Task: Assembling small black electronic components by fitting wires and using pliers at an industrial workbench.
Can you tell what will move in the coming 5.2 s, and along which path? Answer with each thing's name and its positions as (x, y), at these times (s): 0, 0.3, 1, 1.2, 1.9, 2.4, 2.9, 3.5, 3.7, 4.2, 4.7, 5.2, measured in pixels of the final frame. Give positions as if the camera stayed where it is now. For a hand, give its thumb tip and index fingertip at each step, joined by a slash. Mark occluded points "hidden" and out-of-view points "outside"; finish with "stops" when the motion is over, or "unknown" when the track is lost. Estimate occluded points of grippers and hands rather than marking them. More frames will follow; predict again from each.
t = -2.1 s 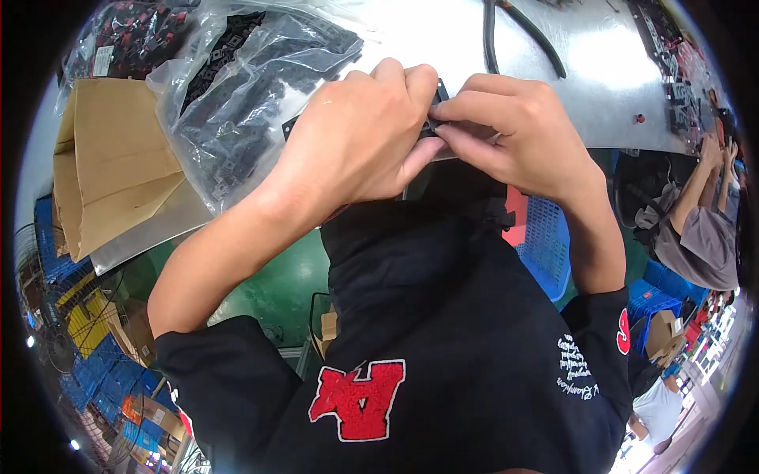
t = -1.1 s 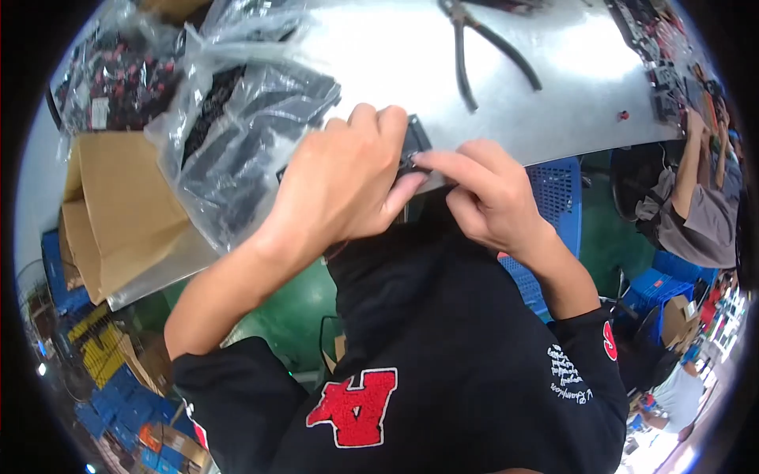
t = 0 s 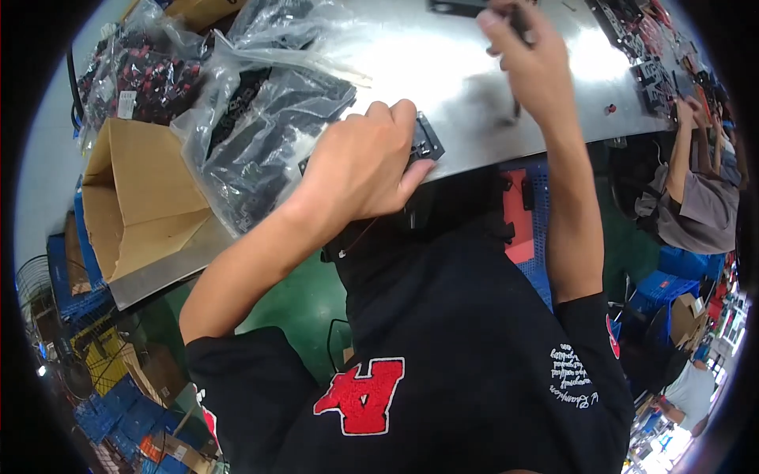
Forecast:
black-handled cutting pliers: (517, 47) (491, 111) (452, 121) (432, 123) (473, 126) (468, 155) (466, 131) (461, 129) (518, 118) (414, 111) (435, 116) (422, 138)
left hand: (425, 160)/(389, 130) (430, 158)/(393, 127) (428, 160)/(396, 127) (431, 162)/(397, 129) (441, 157)/(394, 118) (437, 154)/(391, 119) (434, 149)/(387, 120) (445, 149)/(410, 108) (420, 154)/(395, 146) (436, 159)/(399, 139) (441, 153)/(398, 119) (433, 158)/(396, 126)
right hand: (490, 22)/(490, 10) (575, 30)/outside (634, 55)/(490, 19) (630, 48)/(461, 30) (610, 57)/(502, 4) (603, 63)/outside (619, 60)/outside (550, 80)/(497, 40) (545, 100)/(510, 59) outside/(305, 43) (574, 14)/outside (562, 19)/outside

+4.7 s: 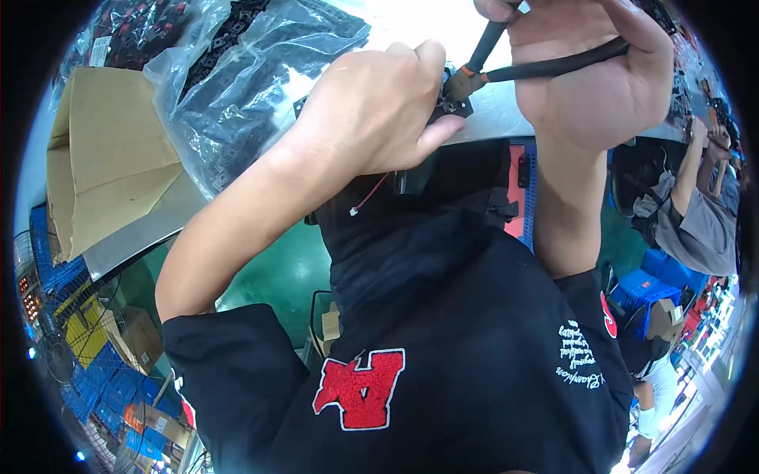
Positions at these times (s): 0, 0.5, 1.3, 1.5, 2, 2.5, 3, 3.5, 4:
black-handled cutting pliers: (508, 57) (491, 69) (481, 48) (511, 37) (494, 41) (493, 46) (536, 85) (527, 84) (598, 46)

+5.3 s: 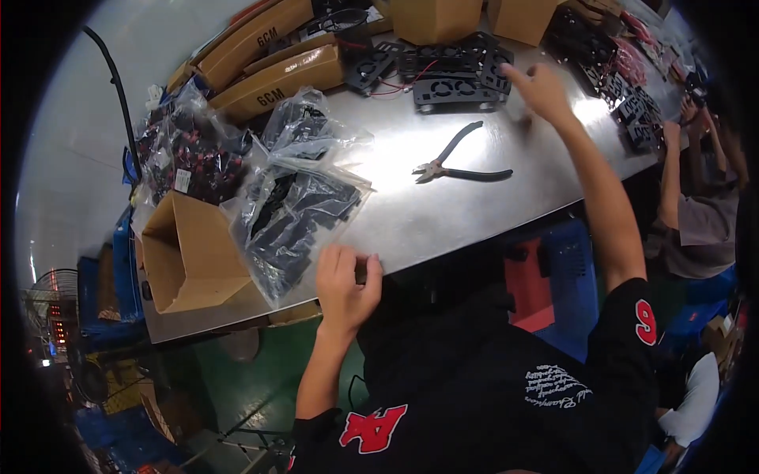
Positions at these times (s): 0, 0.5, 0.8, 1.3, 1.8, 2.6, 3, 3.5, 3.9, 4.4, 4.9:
black fan panel with red wires: (496, 69) (501, 33) (350, 149) (268, 300) (299, 281) (323, 291) (353, 272) (385, 265) (387, 264) (392, 262) (394, 258)
small black switch component: hidden hidden hidden hidden hidden (326, 97) (399, 211) (401, 257) (396, 255) (401, 251) (407, 244)
left hand: (374, 258)/(365, 262) (396, 281)/(385, 285) (348, 194)/(372, 188) (276, 319)/(261, 290) (325, 293)/(280, 277) (331, 321)/(322, 251) (359, 273)/(373, 245) (398, 282)/(401, 248) (400, 271)/(399, 247) (401, 273)/(401, 245) (407, 265)/(396, 249)
right hand: (506, 67)/(533, 75) (528, 37)/(528, 29) (423, 181)/(396, 174) (314, 121)/(308, 118) (327, 119)/(327, 108) (330, 100)/(336, 80) (404, 215)/(384, 201) (405, 266)/(399, 245) (404, 270)/(400, 244) (412, 262)/(402, 240) (422, 252)/(425, 215)

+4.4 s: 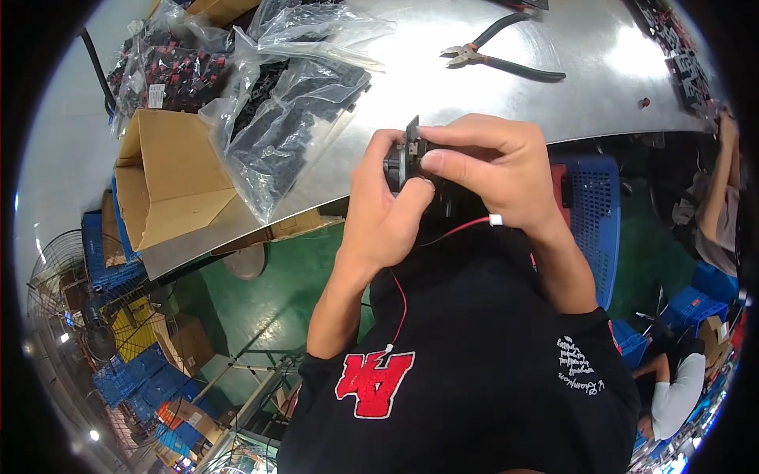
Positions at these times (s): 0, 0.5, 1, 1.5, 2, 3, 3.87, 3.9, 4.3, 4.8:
black-handled cutting pliers: (493, 53) (493, 53) (493, 53) (493, 53) (493, 53) (493, 53) (493, 53) (493, 53) (494, 41) (543, 67)
black fan panel with red wires: (408, 165) (411, 160) (414, 142) (397, 148) (403, 149) (397, 135) stops
small black switch component: (422, 149) (429, 141) (435, 125) hidden hidden hidden (446, 129) stops
left hand: (420, 178)/(421, 144) (428, 169)/(413, 149) (433, 152)/(403, 125) (454, 138)/(420, 116) (464, 141)/(456, 75) (457, 145)/(424, 114) (456, 146)/(410, 113) stops
right hand: (436, 165)/(424, 134) (448, 154)/(456, 106) (459, 143)/(465, 85) (405, 47)/(392, 28) (276, 82)/(282, 79) (468, 136)/(456, 117) (498, 155)/(465, 130) (495, 153)/(465, 130) (497, 9)/(544, 10) unknown

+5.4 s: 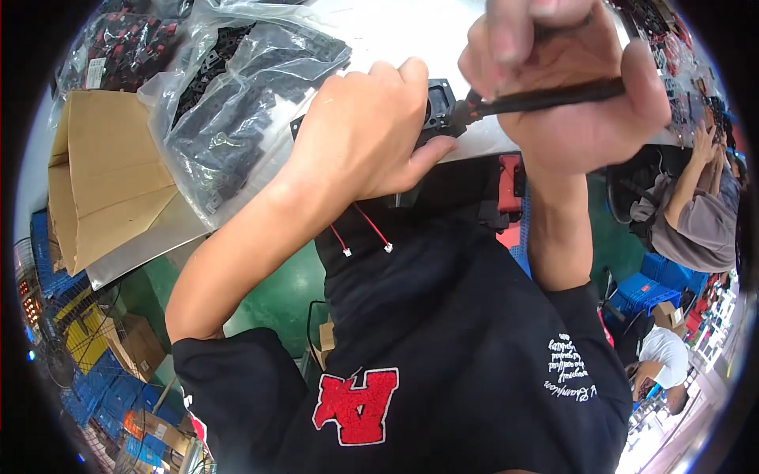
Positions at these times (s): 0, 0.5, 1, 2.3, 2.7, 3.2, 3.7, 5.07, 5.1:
black-handled cutting pliers: (512, 90) (515, 71) (519, 113) (513, 94) (525, 119) (526, 62) (498, 73) (489, 86) (489, 85)
left hand: (439, 136)/(397, 95) (437, 133)/(391, 96) (447, 146)/(396, 103) (442, 126)/(388, 88) (450, 141)/(415, 97) (450, 129)/(423, 85) (444, 129)/(397, 85) stops
right hand: (661, 27)/(487, 6) (661, 29)/outside (605, 40)/(450, 72) (672, 77)/outside (611, 65)/outside (633, 24)/outside outside (577, 37)/outside (574, 36)/outside

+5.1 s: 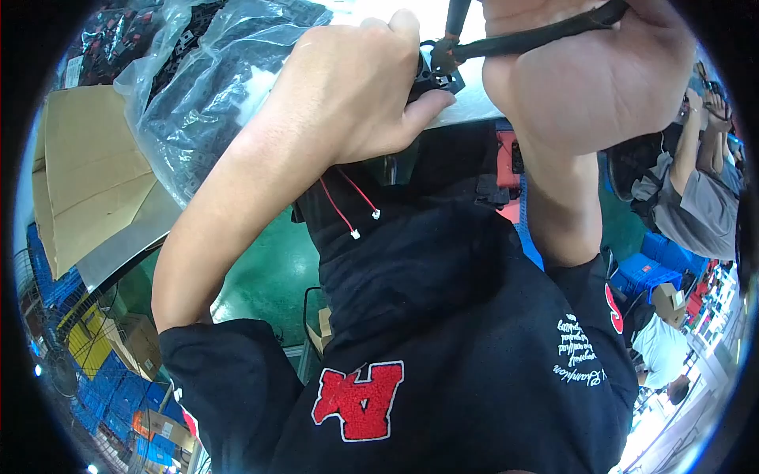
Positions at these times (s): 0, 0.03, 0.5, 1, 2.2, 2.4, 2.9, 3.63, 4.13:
black-handled cutting pliers: (486, 33) (486, 33) (490, 34) (627, 49) (493, 13) (490, 14) (513, 14) (494, 19) (583, 65)
left hand: (441, 89)/(380, 45) (440, 89)/(379, 45) (443, 90)/(380, 46) (438, 96)/(390, 59) (441, 88)/(383, 46) stops
right hand: outside outside (543, 1)/outside outside unknown

